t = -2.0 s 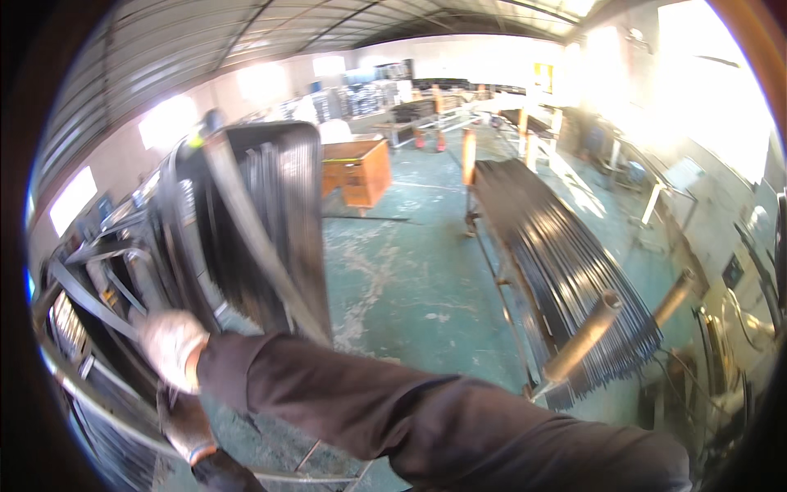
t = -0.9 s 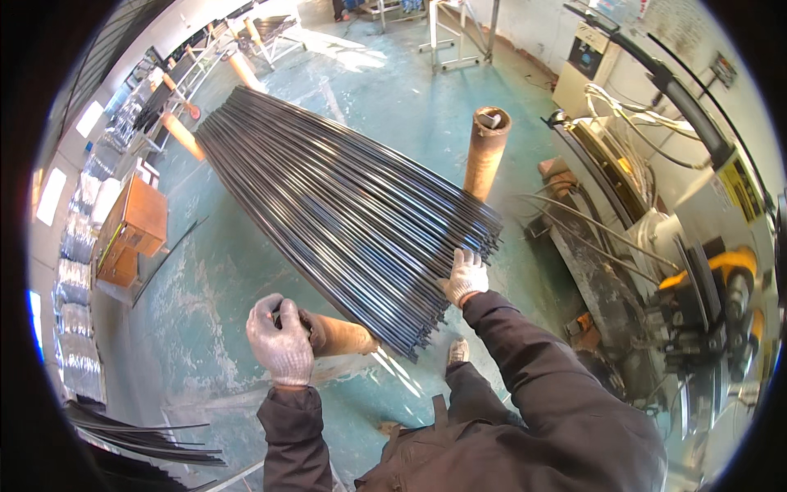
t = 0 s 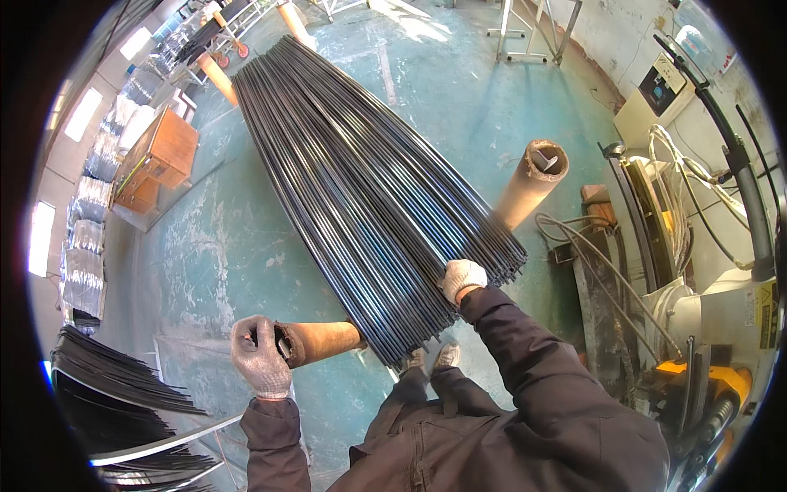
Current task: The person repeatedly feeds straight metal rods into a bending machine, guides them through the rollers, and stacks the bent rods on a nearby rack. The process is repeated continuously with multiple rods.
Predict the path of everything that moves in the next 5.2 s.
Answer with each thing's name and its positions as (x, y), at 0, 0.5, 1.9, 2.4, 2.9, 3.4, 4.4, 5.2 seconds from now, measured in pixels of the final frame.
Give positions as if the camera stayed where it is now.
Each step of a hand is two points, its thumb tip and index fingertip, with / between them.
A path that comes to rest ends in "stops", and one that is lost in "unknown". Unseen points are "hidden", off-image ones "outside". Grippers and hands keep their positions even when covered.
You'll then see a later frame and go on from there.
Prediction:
bundle of dark metal rods: hidden (371, 175) (407, 262) (517, 312) (627, 347) (622, 355) (652, 423) (657, 417)
left hand: (265, 322)/(265, 325) (334, 342)/(331, 341) (429, 273)/(432, 277) (634, 240)/(633, 225) (729, 293)/(727, 279) (732, 311)/(726, 305) (705, 231)/(699, 240) (690, 255)/(688, 255)
right hand: (442, 279)/(450, 279) (443, 274)/(459, 268) (537, 464)/(540, 460) (606, 491)/(613, 489) (647, 470)/(648, 464) (639, 453)/(640, 448) (676, 469)/(675, 461) (680, 456)/(680, 443)

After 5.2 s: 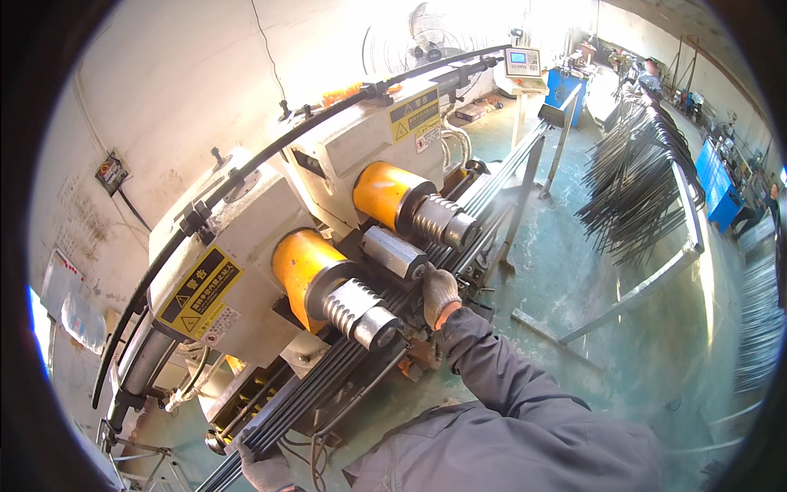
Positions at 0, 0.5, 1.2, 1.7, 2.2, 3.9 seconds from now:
bundle of dark metal rods: (403, 299) (410, 299) (456, 250) (415, 277) (381, 303) (421, 291)
left hand: (251, 441)/(251, 430) (253, 428)/(261, 417) (277, 417)/(284, 406) outside/(209, 484) outside (311, 448)/(303, 436)
right hand: (426, 253)/(413, 270) (433, 270)/(422, 283) (455, 323)/(457, 331) (480, 354)/(484, 362) (485, 385)/(489, 396) (491, 361)/(498, 360)

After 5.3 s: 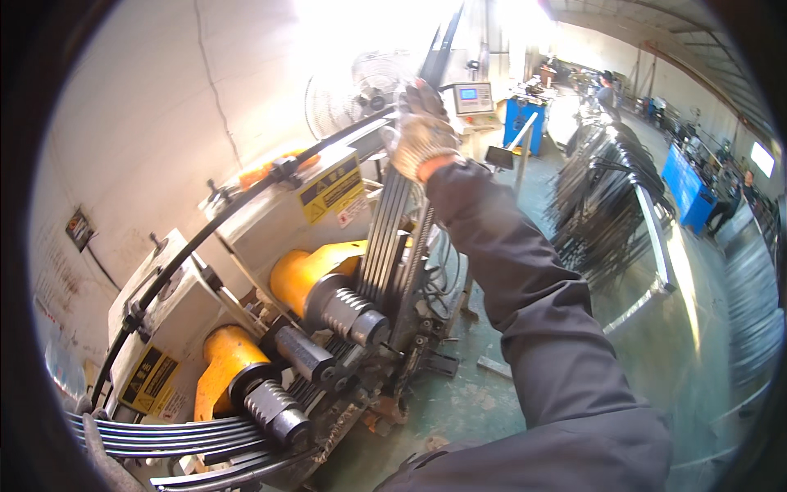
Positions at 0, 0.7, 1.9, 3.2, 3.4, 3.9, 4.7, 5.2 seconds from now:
bundle of dark metal rods: (322, 394) (341, 388) (333, 367) (332, 369) (334, 372) (376, 376) outside hidden
left hand: (84, 415)/(89, 411) (112, 309)/(107, 291) (118, 306)/(107, 283) (112, 347)/(102, 324) (110, 343)/(103, 321) (150, 441)/(141, 438) unknown
right hand: (392, 124)/(404, 92) (251, 102)/(256, 95) (239, 71)/(247, 100) (351, 357)/(343, 343) (352, 358)/(336, 343) (357, 367)/(355, 364) unknown

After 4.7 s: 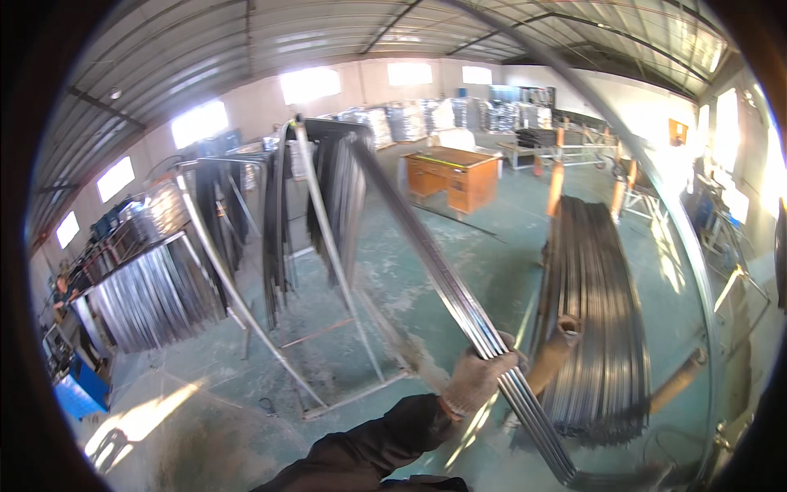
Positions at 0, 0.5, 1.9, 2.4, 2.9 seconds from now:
bundle of dark metal rods: (646, 481) (473, 268) (218, 155) (226, 154) (229, 161)
left hand: (512, 358)/(512, 343) (307, 253)/(308, 246) (221, 252)/(217, 254) (216, 246)/(209, 249) (219, 258)/(213, 253)
right hand: (669, 463)/(666, 461) (523, 222)/(519, 233) (229, 154)/(229, 152) (243, 172)/(244, 158) (259, 289)/(264, 288)

